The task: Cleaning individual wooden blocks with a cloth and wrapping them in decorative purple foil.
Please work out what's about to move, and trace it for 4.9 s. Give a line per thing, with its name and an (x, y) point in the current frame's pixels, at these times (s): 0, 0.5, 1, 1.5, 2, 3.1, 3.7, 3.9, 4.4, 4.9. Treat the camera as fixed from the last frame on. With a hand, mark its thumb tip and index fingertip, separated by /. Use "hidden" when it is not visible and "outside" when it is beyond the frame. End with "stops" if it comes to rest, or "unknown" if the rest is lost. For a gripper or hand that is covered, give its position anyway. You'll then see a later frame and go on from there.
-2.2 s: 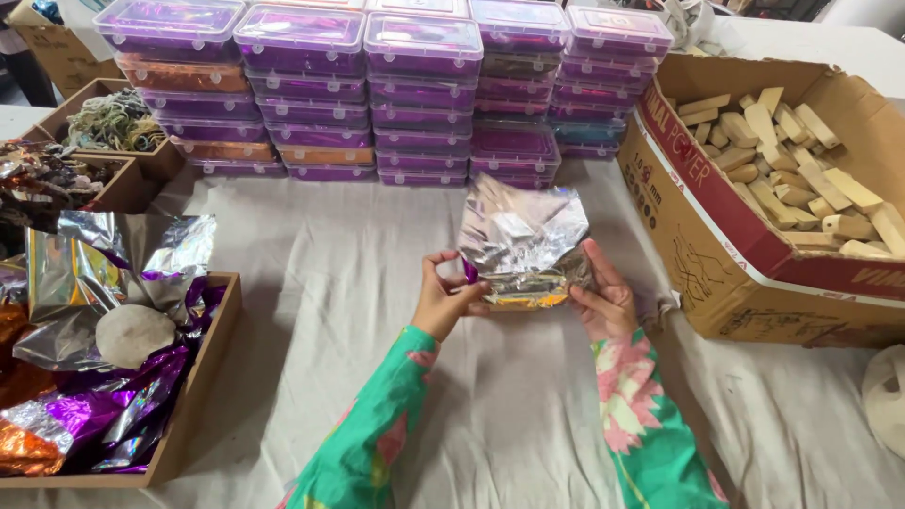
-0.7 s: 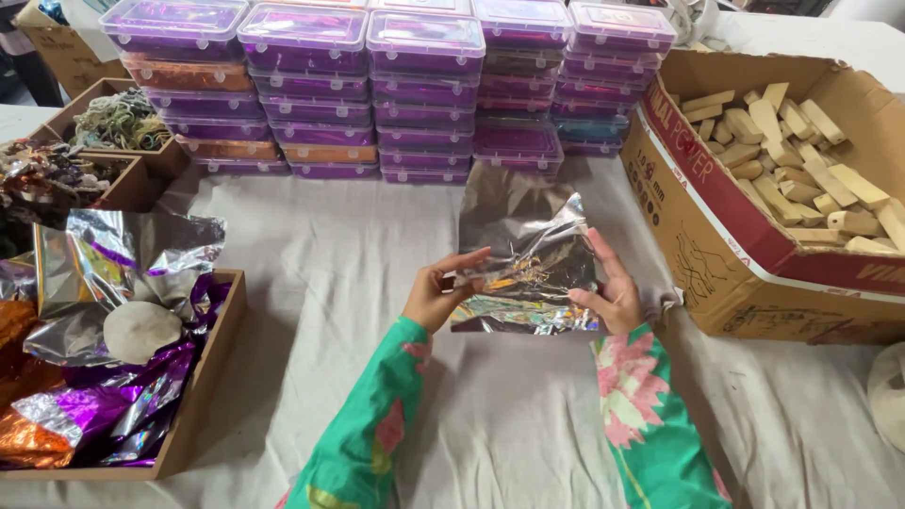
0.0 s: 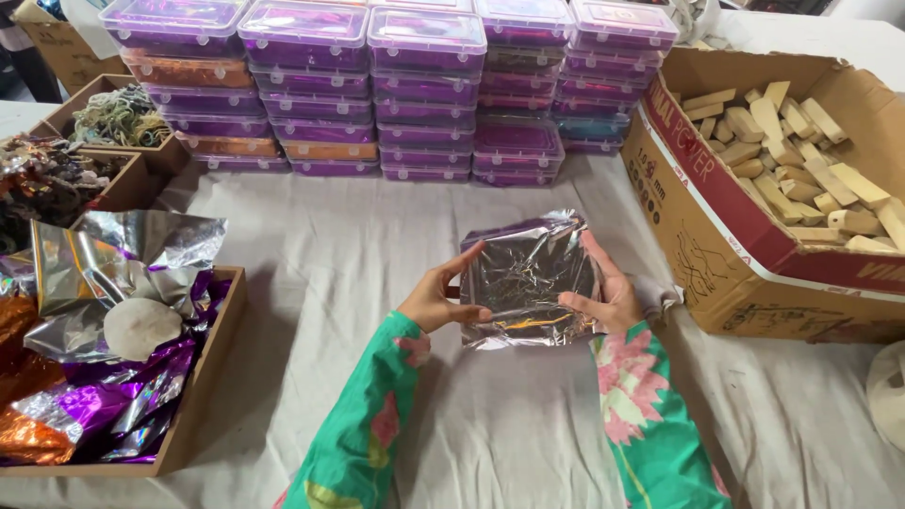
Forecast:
purple and silver foil sheet: (527, 280) (524, 287) (505, 301) (514, 302) (503, 274) (448, 212) (396, 223) (373, 215) (457, 250) (494, 250)
wooden block: hidden hidden hidden hidden hidden (508, 289) (512, 296) (513, 296) (532, 292) (595, 251)
left hand: (487, 314)/(484, 238) (484, 323)/(478, 235) (484, 321)/(475, 232) (485, 321)/(473, 237) (481, 293)/(450, 216) (443, 254)/(435, 245) (442, 254)/(430, 240) (415, 244)/(400, 230) (473, 291)/(468, 281) (507, 342)/(500, 298)
right hand: (564, 299)/(585, 235) (560, 294)/(574, 242) (558, 292)/(563, 250) (565, 287)/(594, 229) (565, 282)/(580, 244) (531, 291)/(554, 249) (521, 315)/(526, 280) (521, 317)/(526, 281) (534, 311)/(544, 276) (591, 272)/(615, 247)

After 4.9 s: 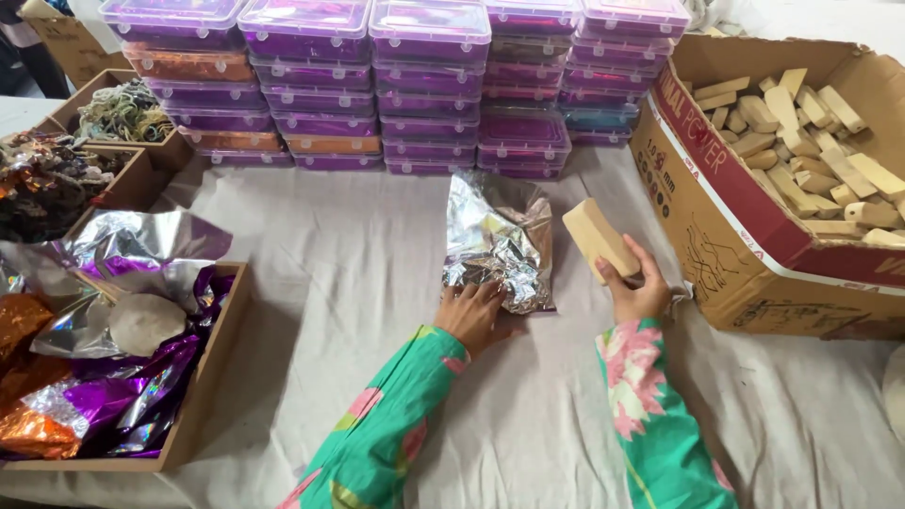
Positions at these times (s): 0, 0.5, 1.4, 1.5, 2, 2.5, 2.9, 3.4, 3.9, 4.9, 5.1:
purple and silver foil sheet: (498, 240) (494, 258) (497, 269) (492, 257) stops
wooden block: (601, 240) (573, 264) (559, 251) (526, 273) (516, 300) (511, 296) (505, 295) (503, 290) (500, 283) stops
left hand: (512, 333)/(505, 289) (520, 337)/(506, 304) (495, 323)/(490, 264) (497, 323)/(477, 253) (496, 316)/(498, 279) (494, 321)/(491, 282) (484, 322)/(482, 262) (477, 310)/(475, 258) (476, 303)/(468, 244) (485, 302)/(491, 279) (485, 300)/(486, 278)
right hand: (596, 262)/(621, 236) (574, 286)/(590, 253) (559, 274)/(582, 240) (534, 293)/(544, 255) (528, 321)/(523, 280) (532, 316)/(533, 270) (531, 314)/(532, 269) (528, 309)/(536, 263) (529, 303)/(538, 260) (529, 301)/(529, 269) (529, 299)/(528, 267)

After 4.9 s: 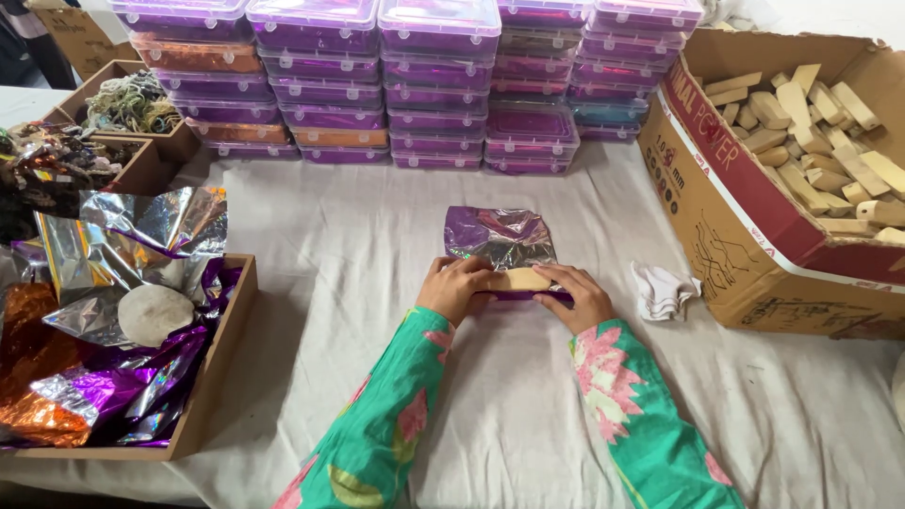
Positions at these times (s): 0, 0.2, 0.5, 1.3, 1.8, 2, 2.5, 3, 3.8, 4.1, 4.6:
purple and silver foil sheet: (501, 252) (500, 253) (504, 260) (505, 284) (504, 281) (503, 281) (504, 283) (512, 282) stops
left hand: (494, 299)/(499, 276) (494, 296)/(495, 275) (494, 290)/(497, 273) (485, 287)/(473, 258) (459, 323)/(456, 266) (446, 326)/(451, 280) (498, 294)/(485, 282) (510, 322)/(499, 286) (510, 323)/(499, 288) (511, 321)/(501, 289) (503, 324)/(500, 280)
right hand: (537, 298)/(539, 266) (538, 296)/(538, 264) (540, 295)/(539, 269) (542, 294)/(541, 288) (542, 293)/(540, 287) (542, 293)/(540, 286) (539, 295)/(537, 287) (554, 280)/(548, 277) (584, 282)/(597, 244) (524, 312)/(543, 284) (523, 327)/(524, 279)

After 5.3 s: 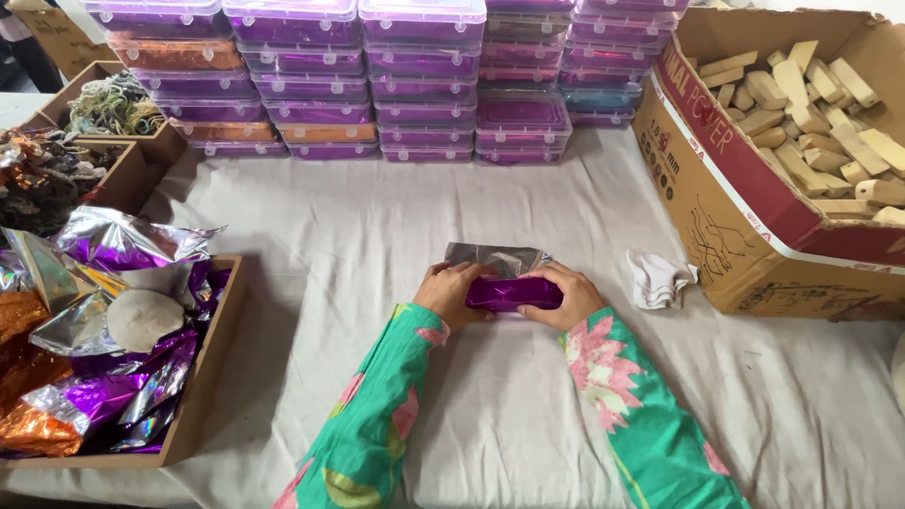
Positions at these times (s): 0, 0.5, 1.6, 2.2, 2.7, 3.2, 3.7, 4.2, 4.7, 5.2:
purple and silver foil sheet: (509, 281) (507, 281) (505, 285) (509, 287) (509, 288) (512, 292) (517, 292) (516, 290) (520, 297) (523, 278)
left hand: (490, 318)/(493, 273) (492, 320)/(485, 265) (483, 267)/(470, 260) (483, 275)/(476, 273) (484, 275)/(476, 271) (493, 282)/(487, 266) (507, 293)/(501, 279) (501, 285)/(498, 282) (499, 322)/(504, 275) (495, 303)/(495, 266)
right hand: (521, 311)/(524, 279) (523, 310)/(527, 269) (524, 308)/(533, 271) (532, 283)/(560, 233) (532, 288)/(546, 237) (531, 289)/(532, 256) (533, 287)/(532, 262) (531, 296)/(528, 279) (533, 289)/(536, 274) (586, 249)/(583, 245)

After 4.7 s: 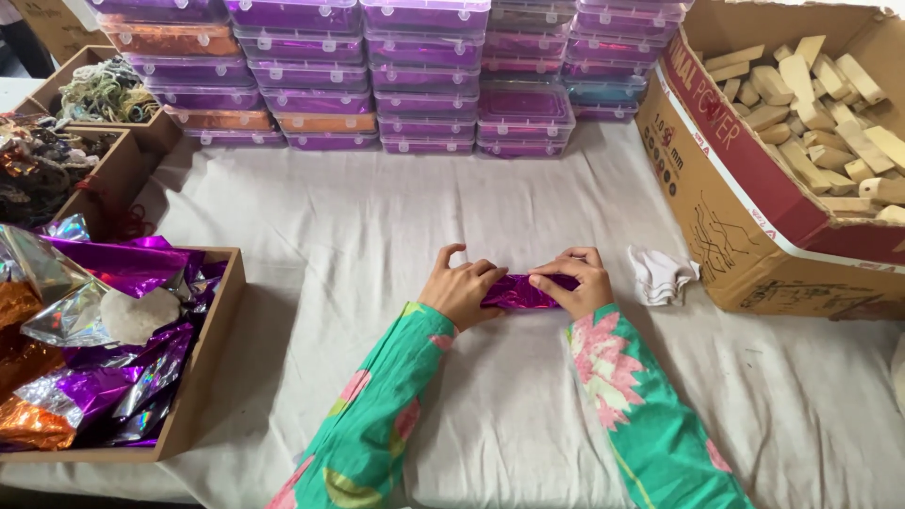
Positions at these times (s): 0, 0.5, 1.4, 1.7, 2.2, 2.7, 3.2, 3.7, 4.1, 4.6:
purple and silver foil sheet: (520, 291) (523, 272) (500, 235) (471, 229) (466, 226) (482, 239) (442, 203) stops
left hand: (499, 316)/(504, 269) (494, 297)/(495, 260) (495, 256)/(490, 242) (458, 236)/(474, 243) (458, 237)/(469, 246) (464, 266)/(456, 231) (426, 223)/(419, 192) (456, 200)/(440, 166) (532, 285)/(542, 268) (535, 288)/(539, 276)
right hand: (533, 283)/(536, 268) (587, 244)/(584, 240) (573, 248)/(569, 232) (492, 308)/(519, 266) (495, 309)/(496, 307) (502, 297)/(505, 293) (509, 293)/(508, 291) (508, 293)/(507, 290) (587, 260)/(594, 245) (627, 272)/(623, 267)

